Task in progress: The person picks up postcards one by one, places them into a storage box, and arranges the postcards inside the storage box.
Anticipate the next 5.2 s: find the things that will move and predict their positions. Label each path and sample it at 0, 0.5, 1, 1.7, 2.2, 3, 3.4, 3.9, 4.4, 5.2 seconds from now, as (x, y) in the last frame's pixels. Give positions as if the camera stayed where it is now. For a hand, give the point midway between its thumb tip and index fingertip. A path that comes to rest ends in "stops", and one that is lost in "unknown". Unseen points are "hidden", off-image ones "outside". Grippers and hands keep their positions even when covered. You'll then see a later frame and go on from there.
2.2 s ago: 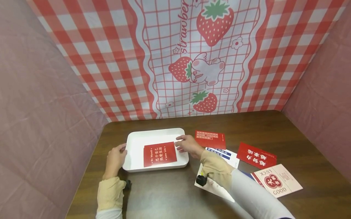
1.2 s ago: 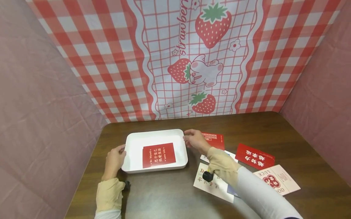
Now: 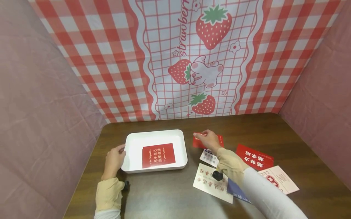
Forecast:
red postcard with rows of boxed characters: (200, 142) (200, 142) (200, 142) (209, 143) (209, 145) (204, 148) (205, 146) (206, 146) (207, 143) (201, 138)
right hand: (202, 134) (209, 137) (214, 140) (214, 142) (220, 140) (220, 138) (219, 136) (219, 134) (219, 132) (216, 128)

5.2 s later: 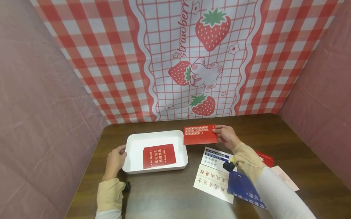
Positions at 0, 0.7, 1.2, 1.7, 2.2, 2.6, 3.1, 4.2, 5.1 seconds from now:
red postcard with rows of boxed characters: (201, 135) (194, 134) (187, 136) (181, 139) (177, 141) (174, 144) (170, 148) (162, 155) (158, 157)
right hand: (216, 129) (210, 127) (203, 128) (197, 131) (193, 133) (189, 136) (185, 140) (177, 147) (175, 148)

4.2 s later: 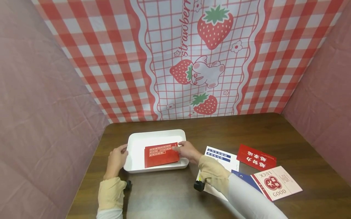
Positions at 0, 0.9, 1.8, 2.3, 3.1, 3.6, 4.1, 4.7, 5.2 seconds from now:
right hand: (178, 146) (177, 148) (187, 141) (194, 139) (205, 140) (210, 144) (217, 150) (222, 155) (219, 156)

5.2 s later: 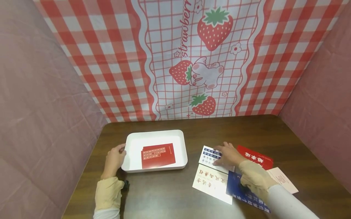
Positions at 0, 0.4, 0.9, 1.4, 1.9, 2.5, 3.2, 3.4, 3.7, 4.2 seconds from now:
white postcard with blue stripes: (215, 159) (216, 159) (215, 157) (215, 157) (215, 157) (215, 154) (213, 153) (214, 153) (210, 151) (211, 147)
right hand: (217, 157) (222, 158) (219, 158) (223, 159) (224, 157) (226, 151) (228, 146) (228, 145) (228, 140) (229, 137)

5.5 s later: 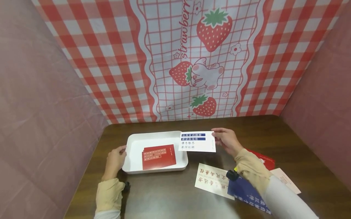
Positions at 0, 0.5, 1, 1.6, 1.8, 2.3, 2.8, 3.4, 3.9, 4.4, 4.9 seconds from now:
white postcard with blue stripes: (197, 142) (194, 141) (189, 142) (184, 144) (182, 144) (180, 147) (174, 150) (169, 153) (163, 156) (160, 158) (160, 158)
right hand: (214, 131) (211, 131) (207, 131) (201, 133) (200, 133) (196, 135) (191, 137) (185, 139) (181, 142) (176, 145) (179, 143)

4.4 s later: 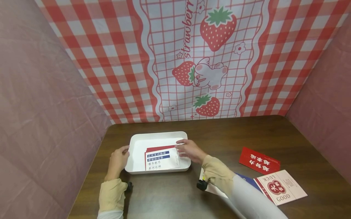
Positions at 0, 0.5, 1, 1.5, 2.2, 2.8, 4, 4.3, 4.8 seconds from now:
cream postcard with calligraphy: (216, 190) (216, 190) (216, 190) (216, 190) (216, 190) (216, 190) (216, 190) (216, 190) (213, 184)
right hand: (179, 145) (182, 144) (190, 142) (196, 142) (200, 147) (205, 152) (211, 170) (212, 175) (214, 179)

